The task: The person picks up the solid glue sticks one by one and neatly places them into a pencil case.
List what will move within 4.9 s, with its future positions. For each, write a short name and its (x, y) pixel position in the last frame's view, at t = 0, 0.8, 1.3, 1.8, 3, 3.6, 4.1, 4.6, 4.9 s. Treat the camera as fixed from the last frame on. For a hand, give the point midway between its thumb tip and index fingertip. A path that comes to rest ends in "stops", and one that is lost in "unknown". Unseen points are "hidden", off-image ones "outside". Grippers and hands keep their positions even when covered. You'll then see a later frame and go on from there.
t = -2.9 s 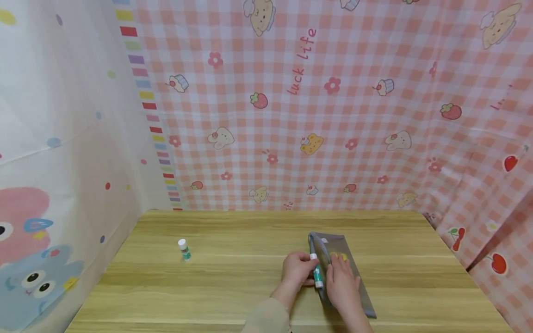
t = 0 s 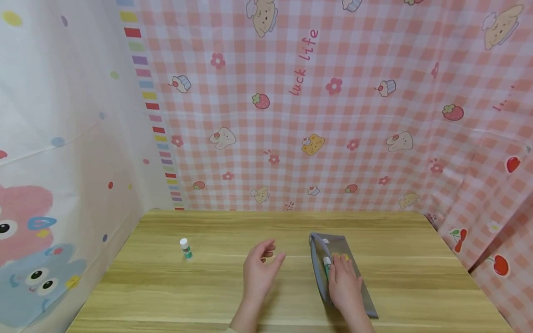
left hand: (278, 243) (241, 241) (220, 242) (204, 243) (185, 243) (187, 242) stops

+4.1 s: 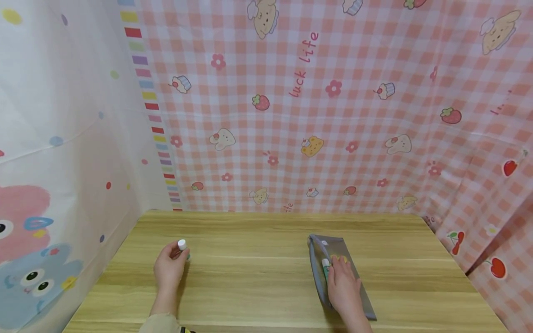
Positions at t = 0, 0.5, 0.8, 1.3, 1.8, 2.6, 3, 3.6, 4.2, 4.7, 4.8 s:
white and green glue stick: (184, 250) (185, 250) (186, 250) (196, 250) (208, 249) (233, 250) (249, 253) (273, 258) (296, 267) (310, 270) (311, 271)
left hand: (186, 243) (187, 243) (188, 243) (196, 241) (210, 239) (234, 241) (249, 244) (273, 248) (295, 255) (308, 259) (310, 260)

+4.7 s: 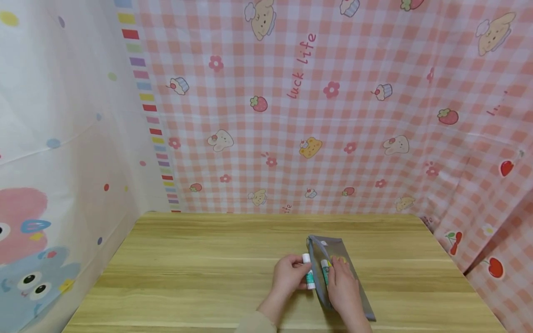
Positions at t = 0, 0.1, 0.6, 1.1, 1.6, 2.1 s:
white and green glue stick: (309, 271) (310, 272) (313, 275) (321, 275) (323, 275) hidden
right hand: (329, 258) (329, 258) (328, 258) (328, 258) (327, 258) (318, 264)

